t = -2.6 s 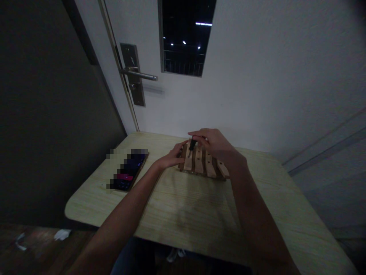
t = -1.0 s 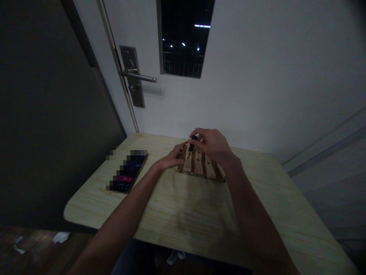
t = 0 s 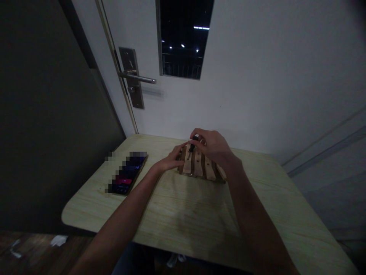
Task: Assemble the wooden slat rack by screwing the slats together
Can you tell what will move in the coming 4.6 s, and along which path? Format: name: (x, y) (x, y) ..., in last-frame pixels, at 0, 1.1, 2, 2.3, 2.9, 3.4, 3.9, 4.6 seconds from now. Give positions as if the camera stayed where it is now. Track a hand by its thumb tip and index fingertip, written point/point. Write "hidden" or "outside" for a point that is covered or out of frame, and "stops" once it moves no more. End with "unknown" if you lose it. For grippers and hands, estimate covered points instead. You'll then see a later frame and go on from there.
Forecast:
left hand: (186, 164)/(187, 143) (186, 165)/(188, 145) (186, 164)/(188, 145) (186, 164)/(188, 145) (186, 164)/(187, 145) (186, 163)/(188, 144) (186, 162)/(188, 144) (189, 155)/(187, 141)
right hand: (191, 141)/(191, 141) (192, 141)/(186, 136) (190, 140)/(187, 139) (196, 139)/(188, 135) (192, 140)/(191, 138) (189, 140)/(190, 139) (199, 143)/(191, 136) (197, 141)/(192, 135)

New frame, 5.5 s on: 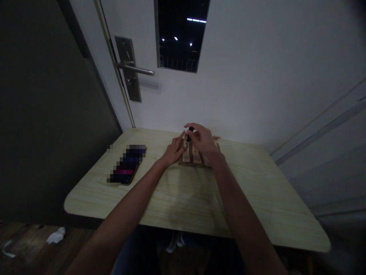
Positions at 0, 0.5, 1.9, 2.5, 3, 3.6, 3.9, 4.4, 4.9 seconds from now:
right hand: (188, 132)/(184, 128) (191, 136)/(186, 129) (192, 136)/(184, 127) (193, 136)/(187, 127) (193, 136)/(186, 126) (192, 137)/(184, 128) (187, 136)/(184, 129) (194, 134)/(193, 128) (189, 137)/(186, 129)

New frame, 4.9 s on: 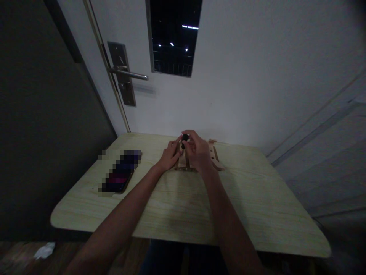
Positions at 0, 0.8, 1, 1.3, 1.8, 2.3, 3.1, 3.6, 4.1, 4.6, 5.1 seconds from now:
right hand: (184, 142)/(181, 134) (187, 140)/(184, 135) (187, 140)/(184, 136) (185, 141)/(184, 136) (187, 141)/(180, 135) (187, 141)/(181, 131) (183, 141)/(180, 135) (188, 140)/(185, 133) (189, 137)/(183, 130) (187, 135)/(181, 128) (185, 138)/(183, 136)

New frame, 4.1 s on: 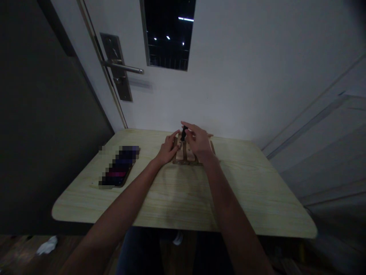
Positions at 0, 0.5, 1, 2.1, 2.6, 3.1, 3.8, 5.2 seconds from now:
right hand: (187, 131)/(180, 124) (184, 129)/(178, 123) (182, 132)/(180, 131) (180, 134)/(182, 135) (182, 132)/(181, 131) (181, 133)/(184, 133) (183, 135)/(182, 133) (182, 137)/(176, 125)

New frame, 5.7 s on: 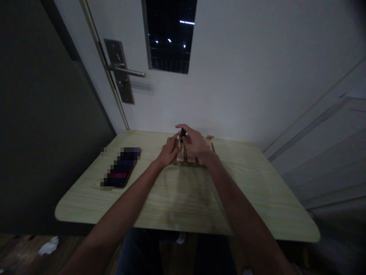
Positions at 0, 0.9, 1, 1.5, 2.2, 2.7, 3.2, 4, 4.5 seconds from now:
right hand: (185, 140)/(176, 128) (183, 139)/(176, 130) (182, 139)/(178, 133) (181, 140)/(177, 135) (180, 141)/(177, 134) (182, 140)/(178, 134) (185, 141)/(183, 135) (184, 142)/(181, 134) (184, 143)/(180, 133)

